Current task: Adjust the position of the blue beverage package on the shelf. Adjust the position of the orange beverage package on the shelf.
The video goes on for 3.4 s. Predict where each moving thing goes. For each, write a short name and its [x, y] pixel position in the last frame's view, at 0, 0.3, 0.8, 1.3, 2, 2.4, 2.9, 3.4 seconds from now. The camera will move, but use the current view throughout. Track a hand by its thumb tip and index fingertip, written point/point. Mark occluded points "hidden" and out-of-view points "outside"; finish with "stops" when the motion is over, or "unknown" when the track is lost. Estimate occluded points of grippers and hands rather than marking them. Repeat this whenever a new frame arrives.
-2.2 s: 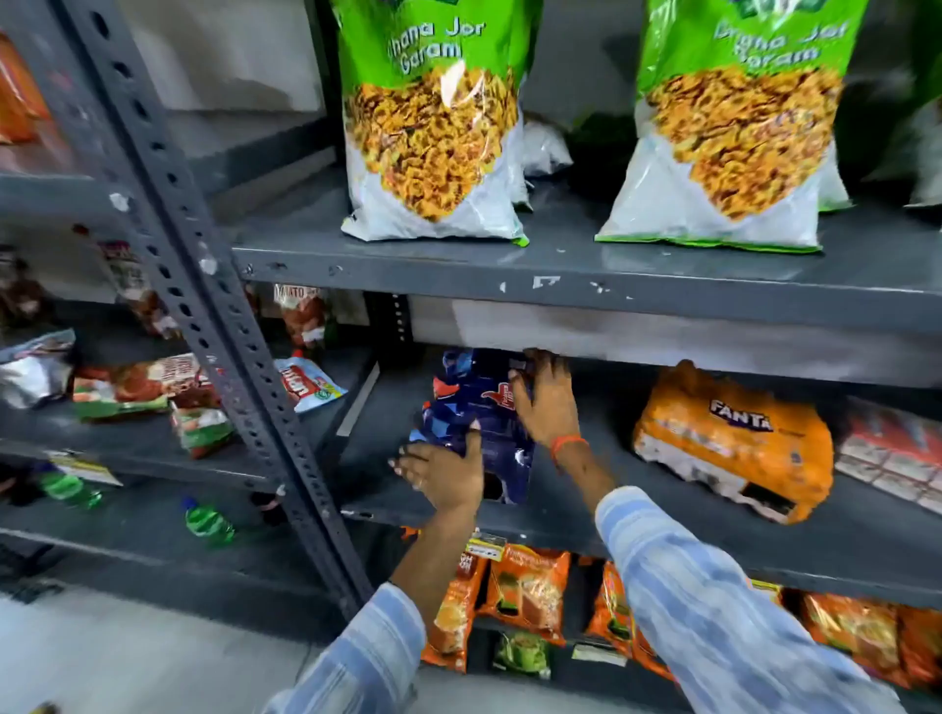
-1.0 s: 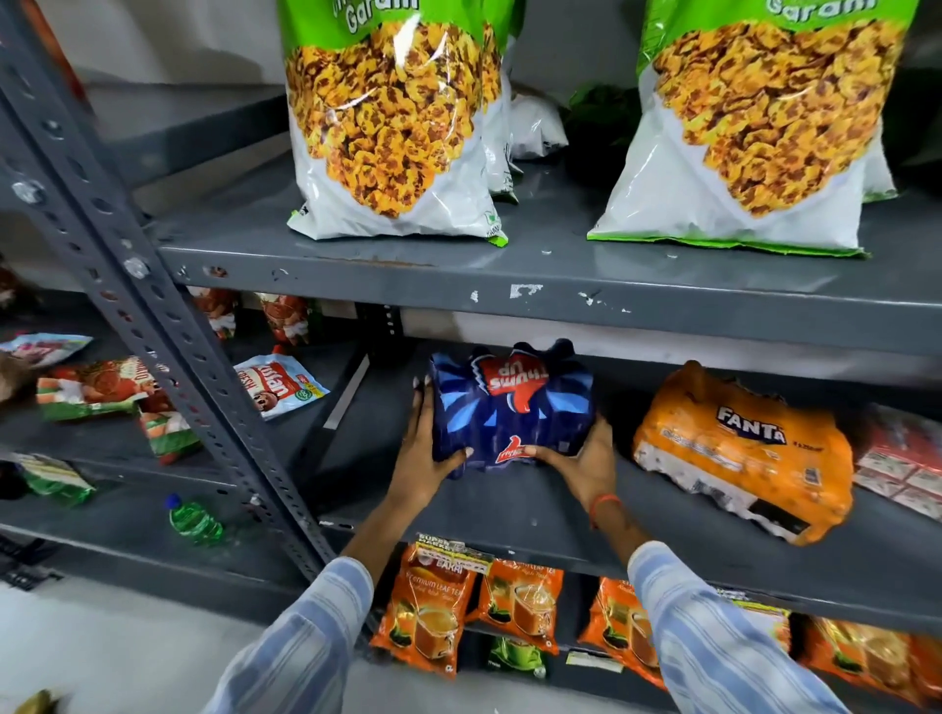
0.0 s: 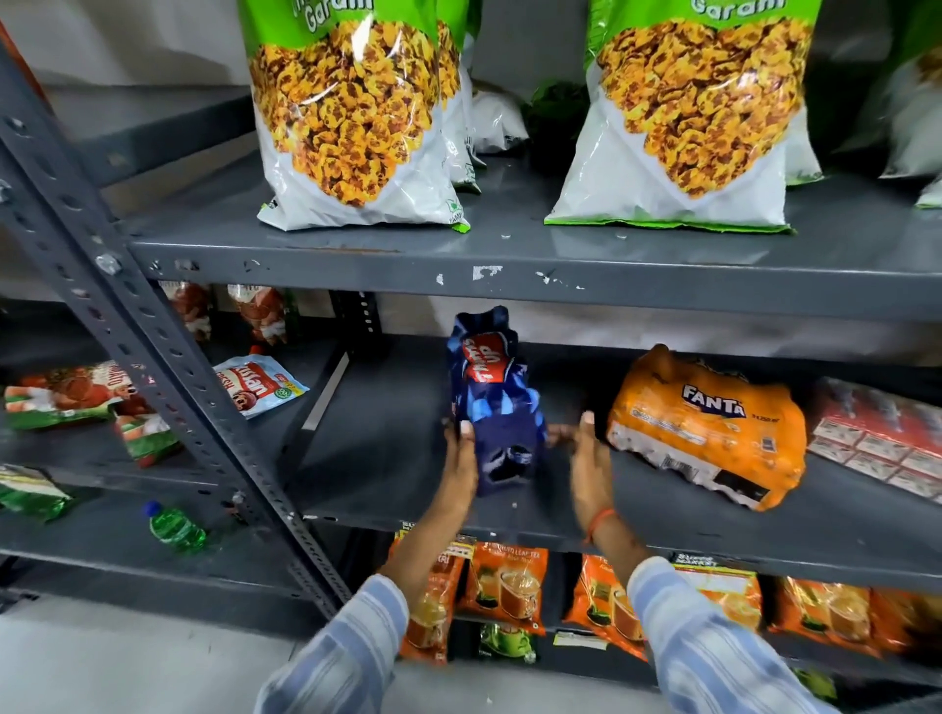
blue Thums Up bottle pack: [493, 397] [491, 385] [491, 407] [487, 429] [492, 445] stops
left hand: [470, 418]/[457, 415] [518, 419]/[426, 419] [474, 438]/[426, 390] [427, 452]/[414, 424] [428, 468]/[421, 438] [544, 426]/[458, 386] [675, 405]/[642, 404] [663, 483]/[617, 446]
right hand: [586, 415]/[546, 435] [563, 441]/[515, 474] [584, 391]/[565, 395] [572, 385]/[553, 411] [583, 408]/[548, 415] [643, 407]/[645, 386] [786, 450]/[777, 451] [771, 486]/[788, 424]

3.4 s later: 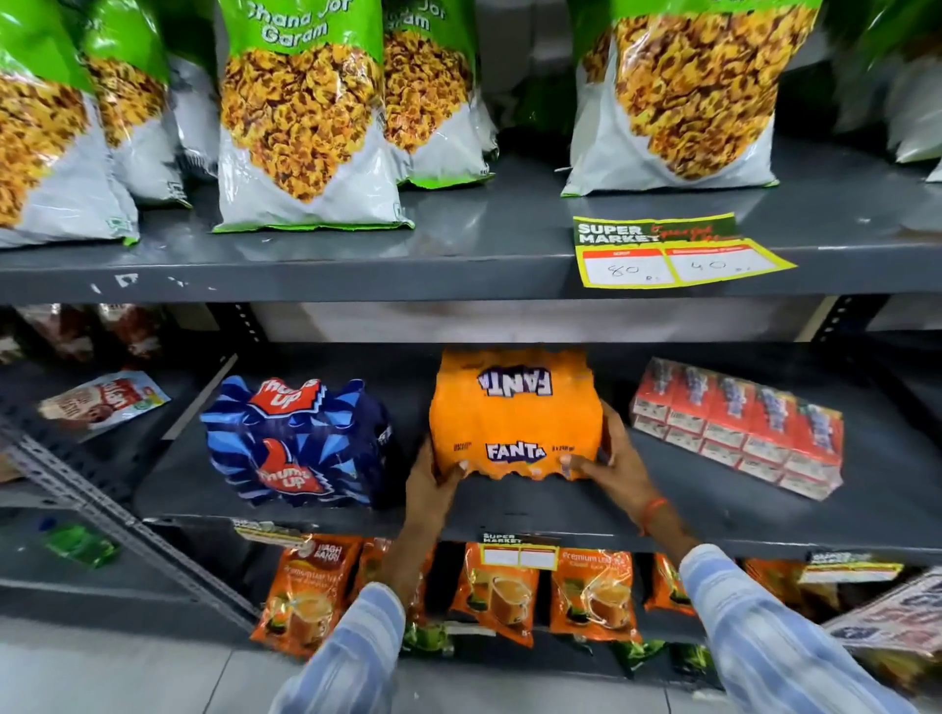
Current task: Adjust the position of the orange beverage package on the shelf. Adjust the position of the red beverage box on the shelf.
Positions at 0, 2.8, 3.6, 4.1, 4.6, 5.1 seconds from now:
orange Fanta bottle pack: [515, 414] [488, 448] stops
red juice carton pack: [737, 425] [737, 425] [698, 423] [684, 431] [669, 449] [670, 451]
left hand: [468, 467]/[438, 436] [443, 455]/[393, 416] [657, 401]/[634, 406] [651, 468]/[625, 455] [639, 501]/[607, 478] [846, 539]/[731, 483]
right hand: [560, 464]/[586, 404] [581, 417]/[558, 422] [777, 439]/[792, 441] [805, 468]/[824, 424] [776, 480]/[784, 440] [808, 461]/[810, 471]

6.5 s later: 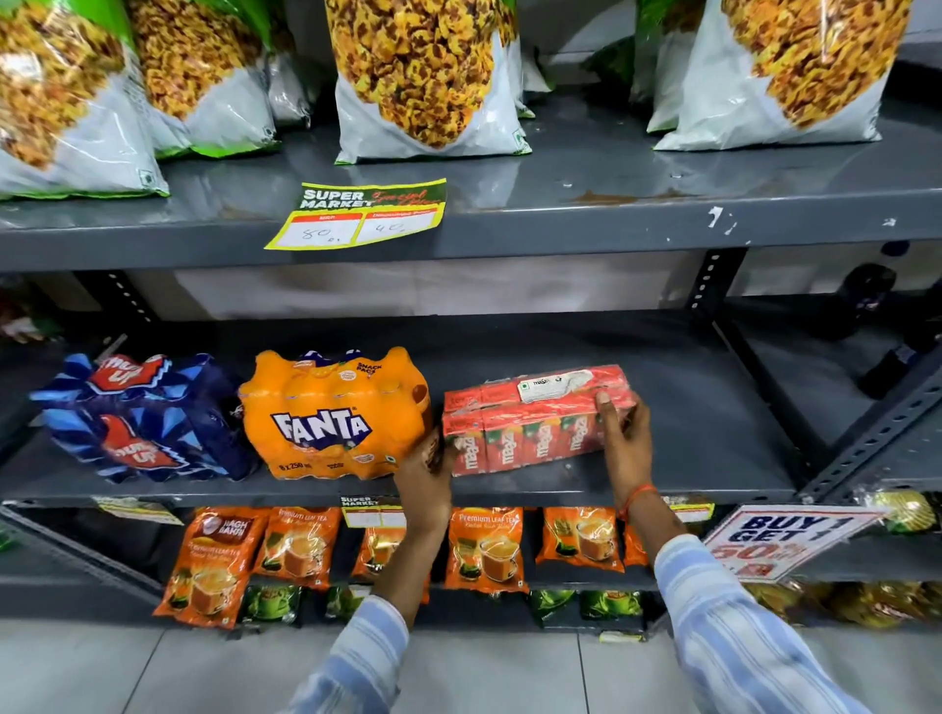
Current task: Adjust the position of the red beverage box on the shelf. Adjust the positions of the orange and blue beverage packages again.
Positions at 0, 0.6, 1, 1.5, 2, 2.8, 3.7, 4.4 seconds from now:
orange Fanta bottle pack: [336, 415] [336, 415] [336, 415] [336, 415] [336, 415] [347, 416] [419, 419] [426, 418]
red juice carton pack: [537, 420] [533, 433] [552, 435] [629, 436] [638, 437] [665, 435] stops
left hand: [456, 443]/[453, 432] [443, 449]/[438, 436] [468, 458]/[461, 442] [539, 456]/[531, 437] [548, 457]/[544, 440] [321, 419]/[252, 386] [381, 436]/[334, 402] [272, 406]/[215, 369]
right hand: [600, 401]/[615, 395] [599, 423]/[617, 417] [624, 425]/[632, 423] [708, 427]/[709, 426] [723, 428]/[722, 430] [412, 408]/[433, 385] [469, 431]/[497, 402] [362, 385]/[387, 352]

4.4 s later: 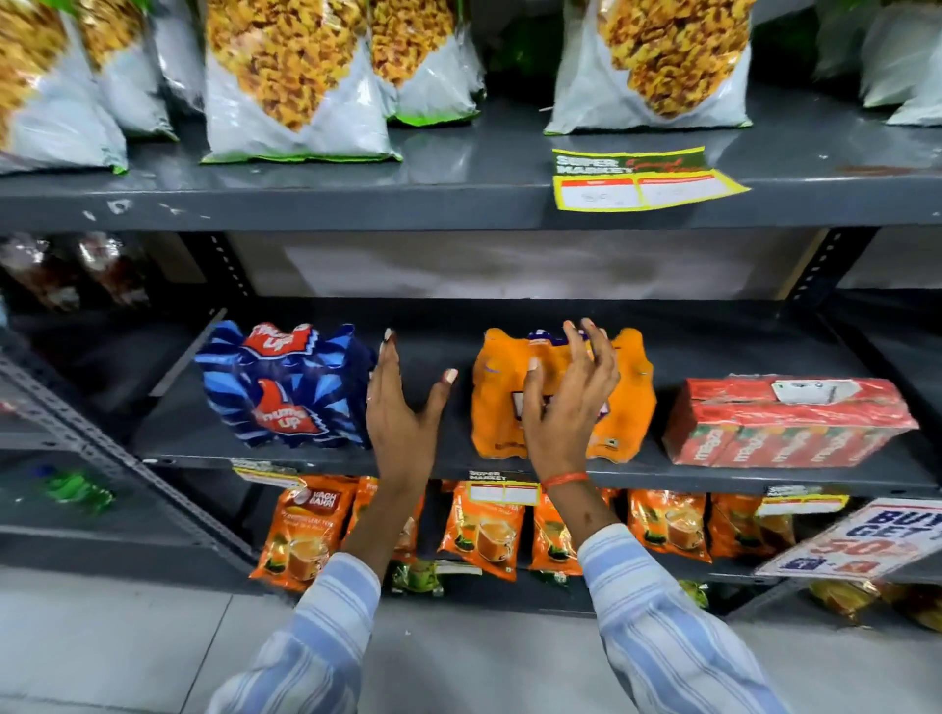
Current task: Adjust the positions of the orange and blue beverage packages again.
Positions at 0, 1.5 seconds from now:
blue Thums Up bottle pack: [286, 386] [359, 386]
left hand: [437, 374]/[379, 337] [321, 388]/[270, 381]
right hand: [532, 356]/[557, 324] [391, 404]/[426, 362]

